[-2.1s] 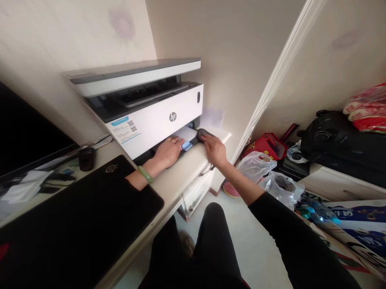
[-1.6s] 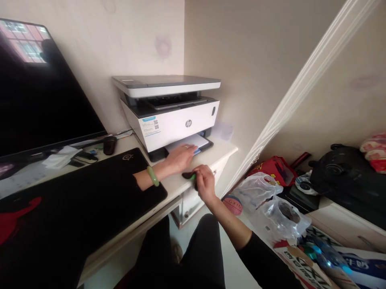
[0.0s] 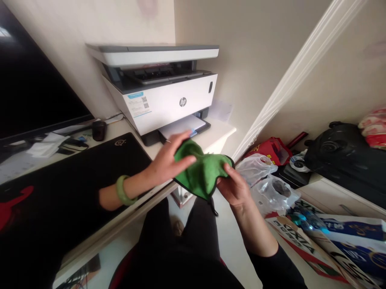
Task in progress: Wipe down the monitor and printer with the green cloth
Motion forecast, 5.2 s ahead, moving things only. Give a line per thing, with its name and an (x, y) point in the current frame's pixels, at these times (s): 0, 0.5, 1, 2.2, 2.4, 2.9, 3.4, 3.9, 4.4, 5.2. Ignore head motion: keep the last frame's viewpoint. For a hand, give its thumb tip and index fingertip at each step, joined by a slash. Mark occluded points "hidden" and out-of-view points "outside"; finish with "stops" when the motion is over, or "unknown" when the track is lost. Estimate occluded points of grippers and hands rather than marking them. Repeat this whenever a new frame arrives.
green and gray cleaning cloth: (203, 173) (194, 152) (163, 129) (179, 121) (174, 127) (176, 127) (170, 130) (159, 128) (173, 125) (174, 122)
left hand: (195, 158)/(194, 140) (191, 155)/(195, 147) (151, 111)/(131, 85) (155, 114)/(134, 87) (154, 113)/(133, 87) stops
right hand: (224, 161)/(215, 162) (186, 156)/(185, 143) (156, 130)/(157, 131) (171, 122)/(169, 122) (169, 122)/(169, 122) (173, 122)/(172, 123) (169, 125)/(168, 126) (157, 132)/(155, 133) (163, 128)/(161, 128) (168, 124)/(167, 121)

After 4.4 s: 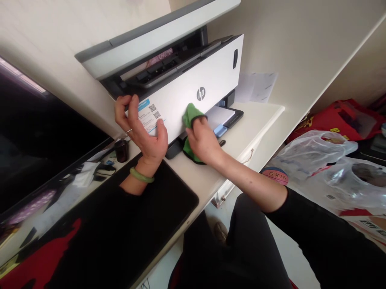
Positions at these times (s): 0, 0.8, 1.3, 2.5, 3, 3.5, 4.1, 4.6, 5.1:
green and gray cleaning cloth: (193, 128) (193, 123) hidden hidden (237, 56) (211, 82) (175, 120) (190, 113) (204, 107)
left hand: (163, 117)/(135, 98) (165, 119)/(133, 97) (165, 122)/(134, 97) (160, 122)/(136, 97) (159, 123)/(135, 98) (162, 123)/(137, 100) (162, 125)/(137, 101) (164, 122)/(141, 103) (162, 124)/(144, 102)
right hand: (182, 136)/(180, 136) (186, 129)/(184, 124) unknown

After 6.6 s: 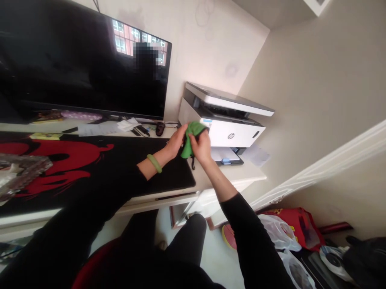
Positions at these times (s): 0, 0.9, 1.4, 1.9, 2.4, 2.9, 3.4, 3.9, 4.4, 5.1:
green and gray cleaning cloth: (192, 138) (195, 140) (212, 128) (194, 111) (210, 132) (210, 134) (251, 137) (240, 144) (200, 141) (240, 240)
left hand: (185, 124)/(193, 124) (185, 133)/(186, 132) (188, 138)/(187, 135) unknown
right hand: (190, 134)/(192, 132) (193, 145)/(188, 144) (221, 119)/(218, 113) (186, 119)/(191, 109) (211, 126)/(206, 122) (209, 134)/(205, 129) (255, 135)/(256, 128) (247, 131)/(248, 134) (202, 132)/(205, 127) (253, 234)/(250, 230)

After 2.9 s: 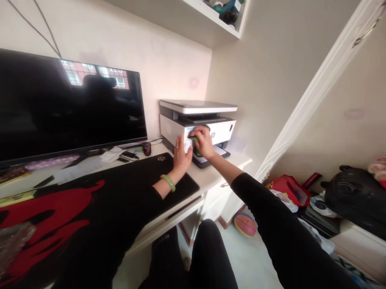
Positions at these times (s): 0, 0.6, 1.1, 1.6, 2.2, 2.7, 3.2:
green and gray cleaning cloth: (197, 139) (228, 131) (222, 140) (190, 147) (256, 220) (283, 243) (257, 254)
left hand: (190, 147)/(183, 134) (190, 149)/(182, 134) (190, 149)/(182, 134) (186, 144)/(183, 136) (235, 216)/(235, 214) (271, 242)/(255, 213) (257, 230)/(253, 230)
right hand: (196, 139)/(191, 136) (231, 129)/(230, 123) (224, 127)/(226, 129) (189, 139)/(190, 134) (263, 209)/(260, 208) (275, 229)/(277, 227) (267, 221)/(259, 215)

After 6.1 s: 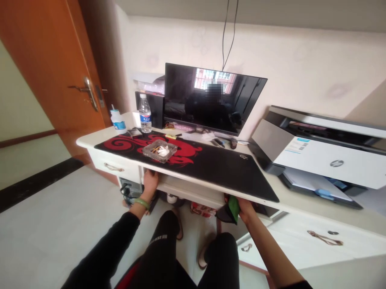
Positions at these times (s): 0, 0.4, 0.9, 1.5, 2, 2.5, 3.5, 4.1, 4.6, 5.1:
green and gray cleaning cloth: hidden (225, 210) (185, 191) (221, 125) (239, 97) (252, 90) (229, 101) (213, 113) (212, 93) (184, 111)
left hand: (156, 171)/(156, 170) (204, 212)/(207, 200) (188, 188)/(182, 192) (217, 126)/(221, 126) (220, 142)/(216, 137) (220, 142)/(216, 136) (213, 132)/(212, 124) (209, 131)/(208, 120) (206, 129)/(205, 118) (202, 128)/(199, 115)

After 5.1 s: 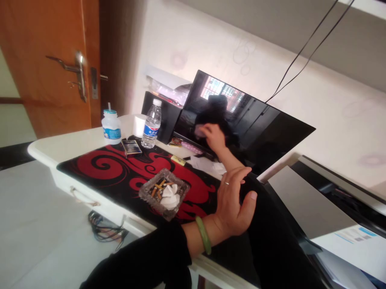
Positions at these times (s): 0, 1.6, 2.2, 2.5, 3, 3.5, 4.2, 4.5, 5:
green and gray cleaning cloth: (201, 131) hidden (240, 273) (237, 269) outside outside outside outside outside
keyboard with round black keys: hidden hidden hidden hidden (206, 284) (202, 285) (200, 269) (195, 263) (192, 258)
left hand: (255, 194)/(254, 170) outside (155, 205)/(152, 196) unknown

